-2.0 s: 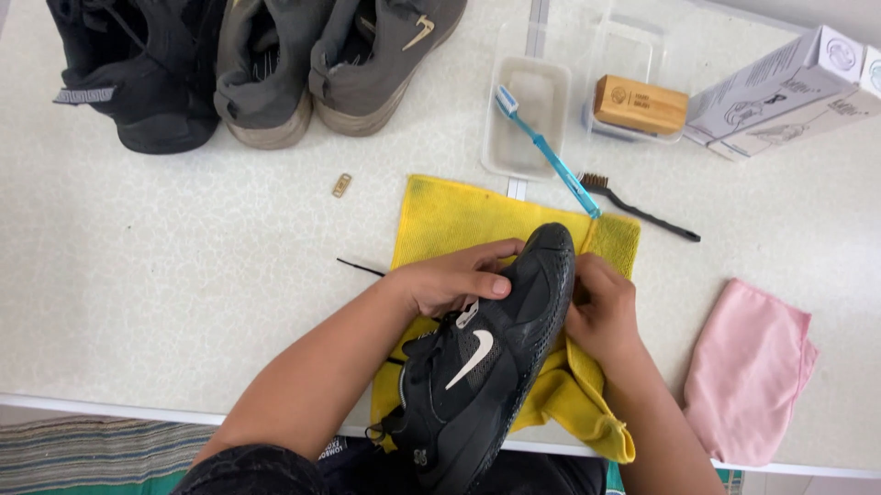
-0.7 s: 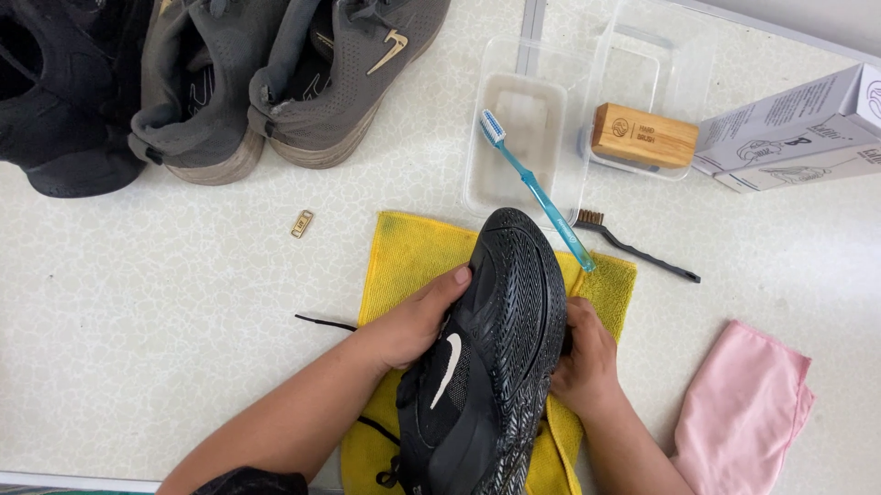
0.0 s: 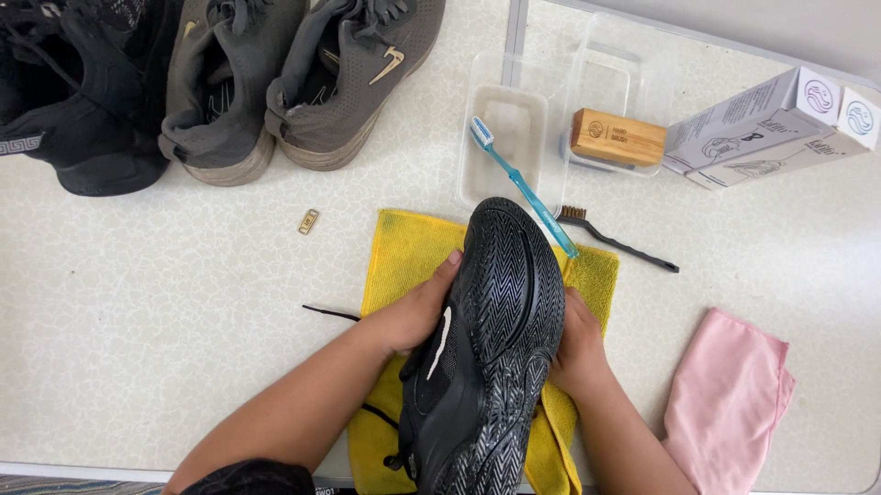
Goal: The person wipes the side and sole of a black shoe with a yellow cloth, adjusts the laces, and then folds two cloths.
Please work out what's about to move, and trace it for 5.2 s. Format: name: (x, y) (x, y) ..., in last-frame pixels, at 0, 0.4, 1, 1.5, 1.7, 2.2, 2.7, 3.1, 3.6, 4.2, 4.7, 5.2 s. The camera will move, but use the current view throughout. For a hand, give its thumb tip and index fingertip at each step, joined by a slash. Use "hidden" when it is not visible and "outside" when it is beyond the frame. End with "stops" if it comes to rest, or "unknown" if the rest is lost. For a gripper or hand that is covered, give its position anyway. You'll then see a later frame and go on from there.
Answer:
black sneaker with white swoosh: (485, 355) (483, 355) (477, 353) (478, 343) (475, 343) (478, 339) (482, 321) (482, 322) (487, 314) (482, 306) (485, 312) (488, 318)
yellow microfiber cloth: (479, 351) (480, 357) (478, 362) (478, 358) (479, 358) (484, 357) (489, 341) (489, 343) (490, 339) (489, 328) (490, 341) (486, 339)
left hand: (459, 248)/(488, 280) (462, 225)/(498, 276) (464, 223)/(494, 272) (453, 242)/(499, 257) (451, 238)/(493, 259) (449, 239)/(499, 261) (448, 234)/(498, 262) (446, 237)/(489, 257) (452, 222)/(506, 273) (444, 222)/(504, 269) (441, 226)/(503, 271) (445, 228)/(502, 264)
right hand: (533, 320)/(538, 322) (528, 319)/(536, 322) (523, 332)/(533, 319) (526, 316)/(527, 317) (525, 313)/(528, 318) (525, 307)/(527, 307) (527, 304)/(539, 310) (527, 304)/(531, 304) (530, 300)/(527, 295) (526, 298)/(523, 293) (526, 300)/(526, 303) (533, 301)/(536, 309)

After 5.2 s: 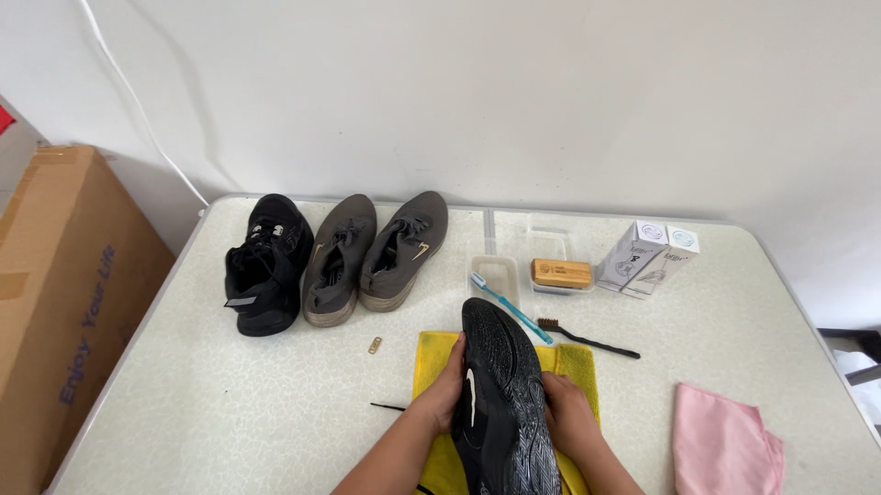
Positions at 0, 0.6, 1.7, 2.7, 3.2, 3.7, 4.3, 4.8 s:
black sneaker with white swoosh: (504, 407) (509, 420) (495, 407) (493, 404) (495, 404) (499, 405) (484, 401) (494, 404)
yellow microfiber cloth: (504, 419) (498, 432) (499, 432) (500, 437) (507, 443) (553, 458) (501, 439) (506, 446)
left hand: (460, 330)/(504, 361) (468, 333)/(509, 359) (494, 330)/(537, 363) (480, 325)/(523, 352) (484, 326)/(526, 351) (475, 333)/(517, 349) (471, 333)/(511, 346) (470, 325)/(509, 336)
right hand: (538, 396)/(542, 402) (549, 403)/(551, 407) (650, 449)/(714, 449) outside outside outside (501, 429)/(505, 369) outside

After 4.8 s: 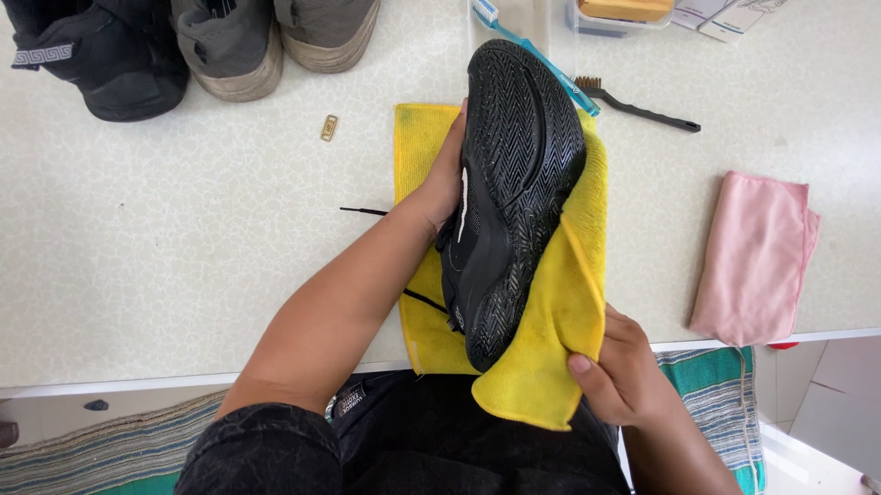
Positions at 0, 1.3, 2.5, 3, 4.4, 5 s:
yellow microfiber cloth: (537, 268) (538, 263) (497, 253) (494, 249) (522, 262) (525, 262)
left hand: (478, 90)/(533, 106) (468, 91)/(523, 98) (470, 102)/(539, 125) (475, 109)/(528, 109) (471, 107)/(524, 99) (470, 107)/(518, 101)
right hand: (579, 356)/(594, 369) (615, 364)/(628, 375) (528, 242)/(532, 169) (539, 351)/(530, 324) (625, 323)/(648, 246) (662, 351)/(637, 345)

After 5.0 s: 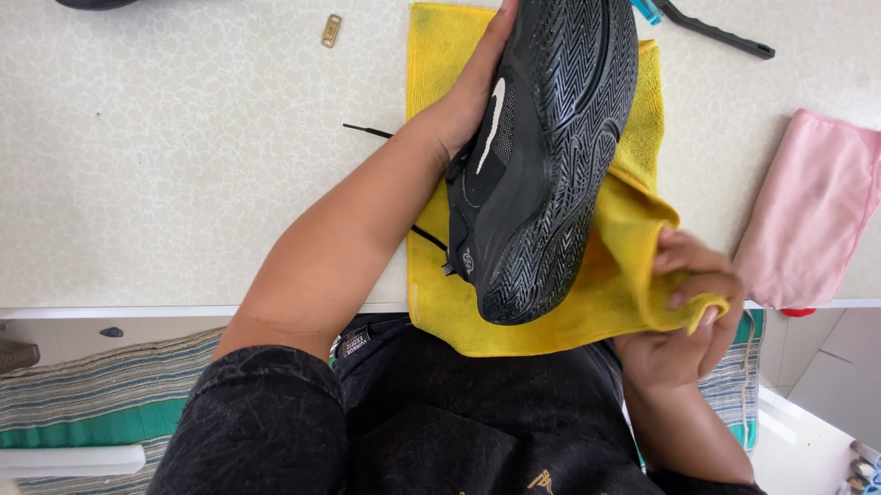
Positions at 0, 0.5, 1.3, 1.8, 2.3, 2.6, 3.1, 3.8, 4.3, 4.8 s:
yellow microfiber cloth: (557, 199) (542, 193) (534, 182) (531, 176) (529, 171) stops
left hand: outside/(560, 5) outside/(581, 17) outside/(576, 23) outside/(579, 16) outside/(581, 30) outside/(576, 22) (514, 7)/(585, 39) (517, 11)/(586, 42) (511, 8)/(579, 24) (512, 7)/(582, 30)
right hand: (706, 310)/(675, 303) (654, 186)/(656, 173) (628, 137)/(626, 132) (622, 127)/(612, 128) (650, 165)/(604, 176) (652, 126)/(609, 136) (636, 170)/(606, 194) (634, 174)/(598, 197) (640, 185)/(601, 196) (586, 220)/(561, 233)

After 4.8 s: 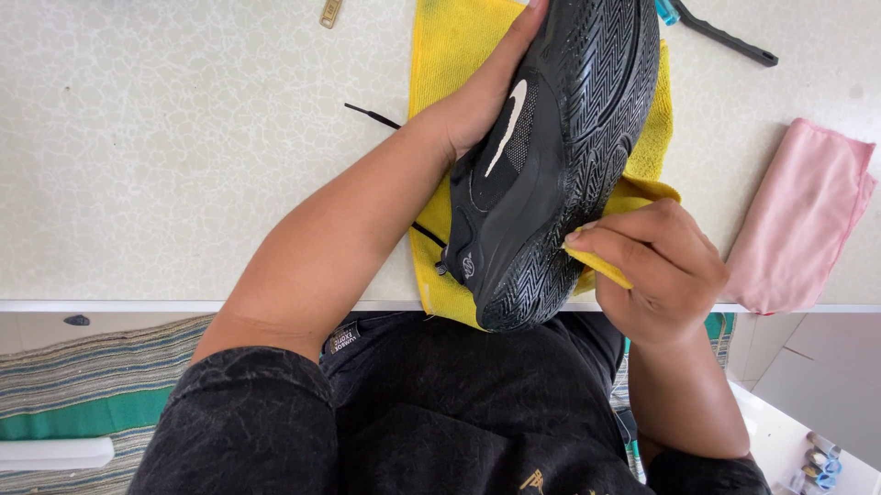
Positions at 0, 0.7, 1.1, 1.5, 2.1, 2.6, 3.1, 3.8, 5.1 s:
black sneaker with white swoosh: (551, 151) (550, 151) (549, 152) (549, 155) (554, 150) (553, 153) (552, 155) (551, 150) (524, 146)
yellow microfiber cloth: (540, 168) (541, 170) (542, 171) (543, 171) (546, 169) (543, 169) (549, 172) (547, 175) (587, 200)
left hand: outside/(598, 26) (533, 2)/(595, 34) (530, 2)/(593, 34) (532, 1)/(589, 24) (537, 2)/(599, 42) (538, 0)/(604, 54) (537, 6)/(602, 56) (533, 5)/(599, 62) outside/(591, 38)
right hand: (599, 226)/(573, 238) (628, 223)/(601, 238) (627, 228)/(600, 241) (620, 243)/(603, 251) (612, 238)/(590, 247) (582, 279)/(568, 272) (606, 279)/(580, 280) (596, 303)/(573, 301) (606, 208)/(605, 191)

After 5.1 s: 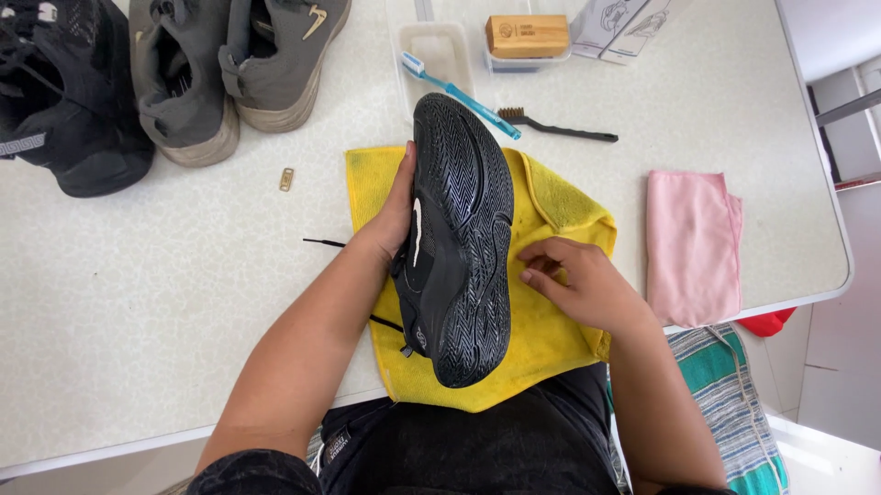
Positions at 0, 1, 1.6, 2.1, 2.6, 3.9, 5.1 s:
black sneaker with white swoosh: (454, 242) (453, 242) (481, 256) (502, 278) (505, 278) (521, 288) (503, 237)
left hand: (418, 146)/(469, 164) (419, 133)/(474, 167) (479, 209)/(462, 179) (484, 248)/(464, 233) (444, 211)/(433, 177) (300, 275)/(328, 293) (570, 276)/(564, 273)
right hand: (523, 274)/(520, 262) (574, 255)/(617, 220) (508, 411)/(542, 280) (539, 311)/(541, 287) (541, 206)/(554, 180) (740, 228)/(743, 215) unknown

